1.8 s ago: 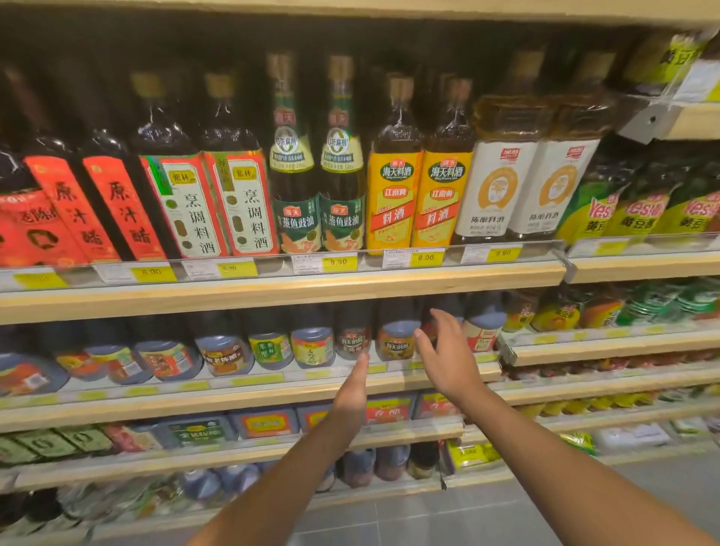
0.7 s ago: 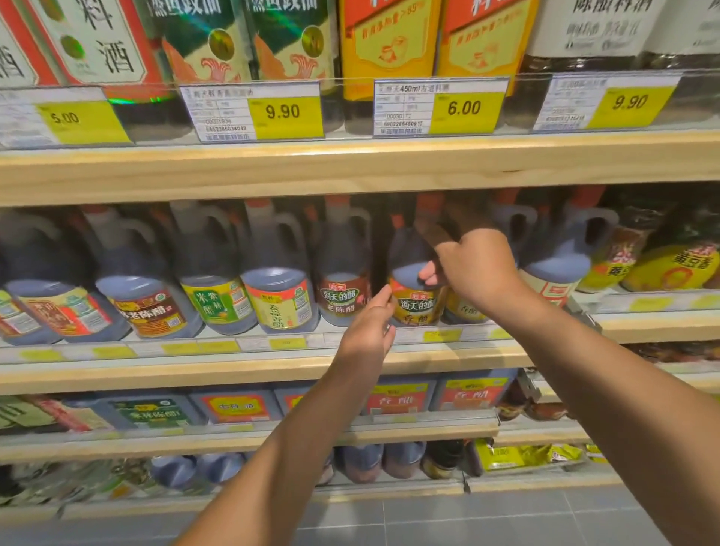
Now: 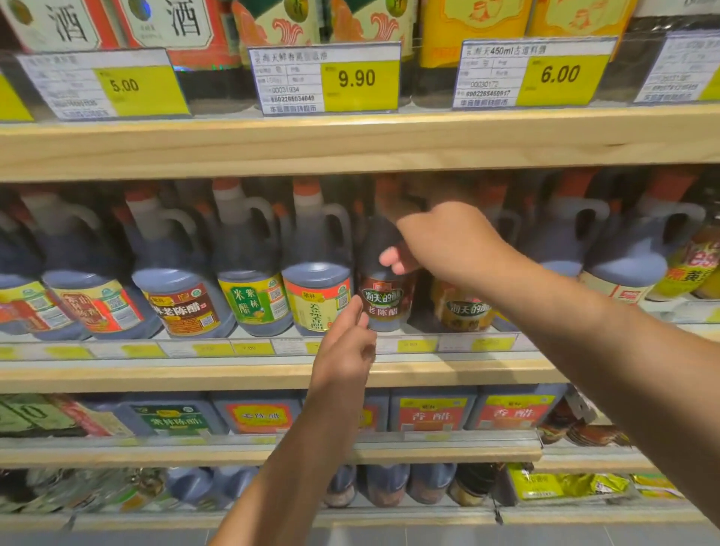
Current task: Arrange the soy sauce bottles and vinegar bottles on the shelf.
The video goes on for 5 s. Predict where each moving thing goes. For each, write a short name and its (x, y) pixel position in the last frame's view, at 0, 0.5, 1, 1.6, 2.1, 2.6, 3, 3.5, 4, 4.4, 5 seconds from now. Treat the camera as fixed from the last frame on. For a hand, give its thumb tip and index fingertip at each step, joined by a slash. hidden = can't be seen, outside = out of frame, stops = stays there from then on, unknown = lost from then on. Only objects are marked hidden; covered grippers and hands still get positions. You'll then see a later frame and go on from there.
Haitian aged vinegar jug with brown label: (386, 276) (392, 279) (397, 282) (397, 302) stops
vinegar jug with pale yellow label: (318, 276) (318, 276) (318, 276) (321, 280) (309, 284) (288, 282) stops
rice vinegar jug with green label: (252, 278) (252, 278) (252, 278) (252, 278) (252, 278) (246, 282) (248, 289) (200, 287) stops
Zilin aged vinegar jug with brown and yellow label: (180, 285) (180, 285) (180, 285) (180, 285) (180, 285) (180, 285) (180, 285) (167, 287) (174, 288) (96, 293) (96, 293)
left hand: (369, 335)/(358, 299) (369, 349)/(362, 301) (327, 352)/(321, 302) (303, 339)/(291, 287) (248, 344)/(239, 295) (232, 335)/(226, 291) (204, 346)/(198, 292) (147, 333)/(139, 284) (146, 351)/(152, 296) (36, 348)/(41, 297) (68, 352)/(70, 299)
right hand: (385, 198)/(389, 240) (411, 239)/(403, 262) (383, 190)/(399, 243) (291, 184)/(303, 205) (279, 193)/(300, 246) (218, 221)/(203, 211) (231, 213)/(226, 230) (146, 233)/(140, 272) (139, 205)/(150, 248) (36, 229)/(70, 272) (66, 220)/(70, 246)

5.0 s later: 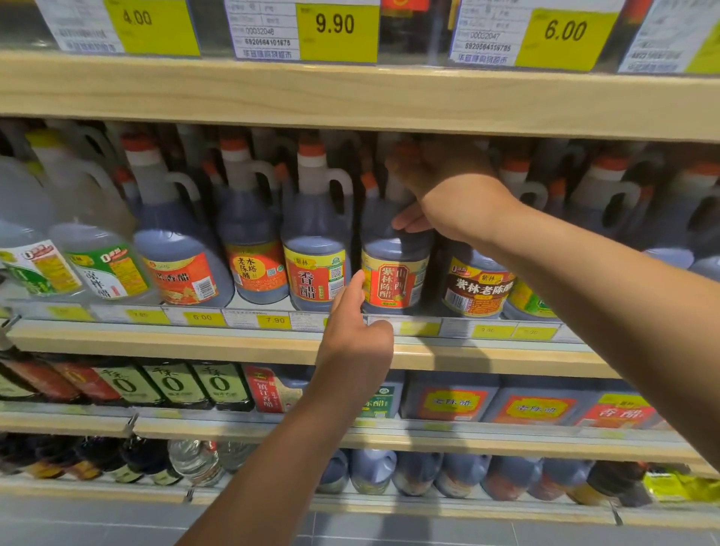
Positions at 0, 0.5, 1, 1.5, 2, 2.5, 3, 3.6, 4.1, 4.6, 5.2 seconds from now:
Shanxi vinegar jug with red label: (395, 257) (410, 259) (397, 261) stops
fragrant vinegar jug with red and yellow label: (316, 250) (316, 250) (316, 252) (340, 251) (330, 258) (338, 263) stops
left hand: (377, 324)/(361, 269) (392, 335)/(380, 273) (282, 307)/(278, 253) (307, 308)/(305, 256) (271, 312)/(258, 263) (234, 298)/(224, 246) (231, 320)/(230, 256) (20, 374)/(51, 274) outside unknown
right hand: (403, 187)/(391, 214) (415, 175)/(412, 216) (292, 173)/(310, 214) (312, 171)/(332, 188) (280, 183)/(323, 212) (226, 165)/(239, 157) (242, 175)/(235, 170) (152, 253)/(233, 201) outside unknown

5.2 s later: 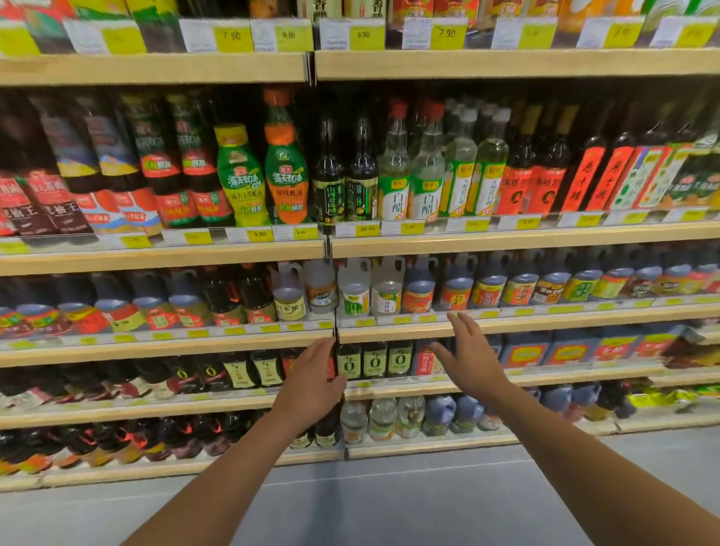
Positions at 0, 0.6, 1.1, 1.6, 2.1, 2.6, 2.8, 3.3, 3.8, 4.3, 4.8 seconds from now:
left hand: (346, 369)/(331, 332) (353, 318)/(332, 292) (361, 303)/(347, 294) (365, 304)/(352, 288) (364, 308)/(348, 288) (326, 307)/(319, 290) (323, 307)/(313, 290) (321, 307)/(312, 290) (323, 315)/(313, 295) (318, 312)/(309, 292) (260, 345)/(250, 310)
right hand: (433, 341)/(450, 312) (427, 292)/(440, 274) (419, 259)/(422, 273) (422, 255)/(424, 257) (424, 269)/(435, 272) (336, 278)/(341, 273) (315, 266)/(320, 277) (313, 263)/(317, 269) (330, 274)/(330, 275) (322, 283)/(334, 288) (347, 341)/(334, 295)

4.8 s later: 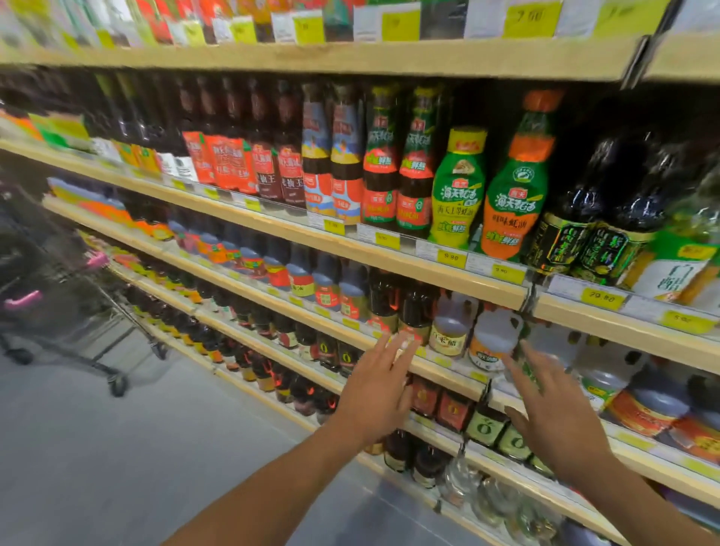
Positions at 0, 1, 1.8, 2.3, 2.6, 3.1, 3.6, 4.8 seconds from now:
left hand: (408, 383)/(412, 339) (222, 380)/(230, 337) (261, 332)/(264, 296) (180, 316)/(183, 286) (143, 301)/(146, 275) (178, 277)/(184, 261) (210, 264)/(219, 251) (185, 254)/(197, 246)
right hand: (512, 427)/(515, 362) (328, 394)/(344, 348) (334, 346)/(341, 306) (246, 307)/(251, 272) (197, 291)/(211, 263) (223, 256)/(246, 242) (227, 234)/(235, 237) (210, 223)/(214, 239)

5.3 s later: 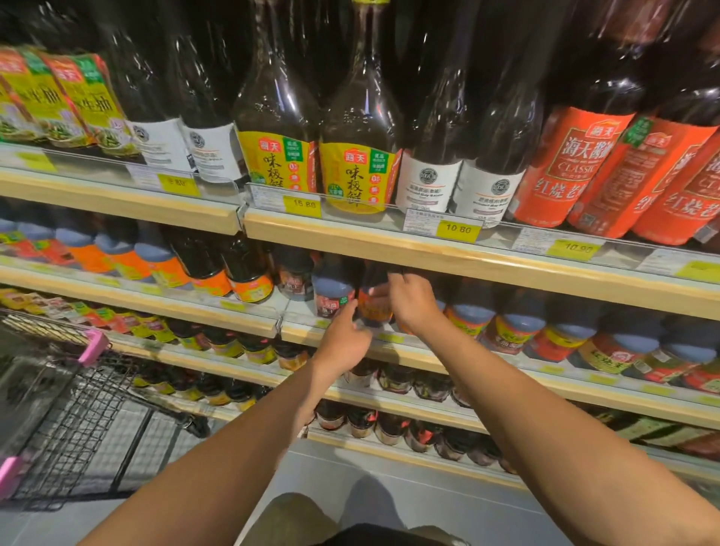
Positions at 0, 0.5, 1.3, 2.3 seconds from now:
left hand: (370, 330)/(360, 298) (369, 336)/(365, 301) (354, 351)/(345, 308) (307, 317)/(306, 280)

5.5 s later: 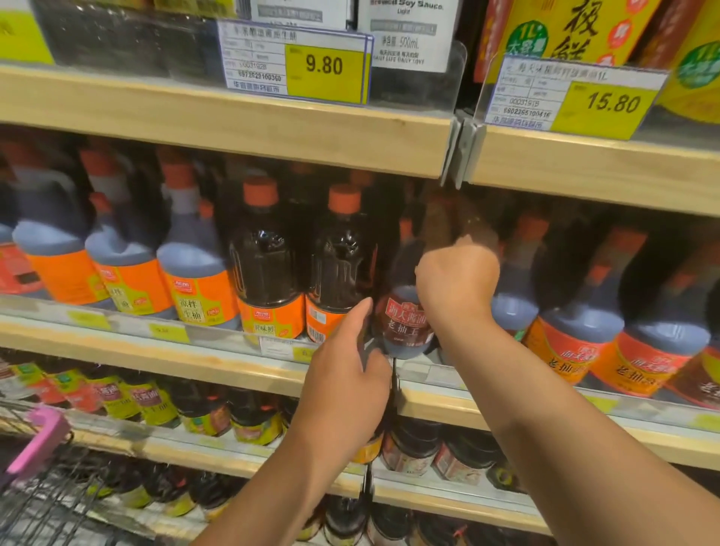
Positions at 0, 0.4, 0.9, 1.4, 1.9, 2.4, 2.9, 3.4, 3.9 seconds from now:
soy sauce jug with maroon label: (512, 298) (512, 298) (494, 314) (479, 310) stops
soy sauce jug with orange label: (574, 329) (574, 329) (574, 329) (574, 329) (597, 326) (584, 325) stops
soy sauce jug with yellow and brown label: (704, 371) (704, 371) (704, 371) (704, 371) (716, 362) outside outside outside outside
left hand: (375, 347)/(366, 290) (417, 347)/(378, 278) (442, 318)/(407, 283) (449, 319)/(395, 252) (650, 311)/(582, 281) (630, 316)/(582, 276) (702, 426)/(708, 370) outside outside
right hand: (438, 255)/(431, 252) (441, 243)/(443, 258) (486, 270)/(535, 244) (547, 329)/(575, 284) (710, 280)/(715, 279) outside outside outside outside

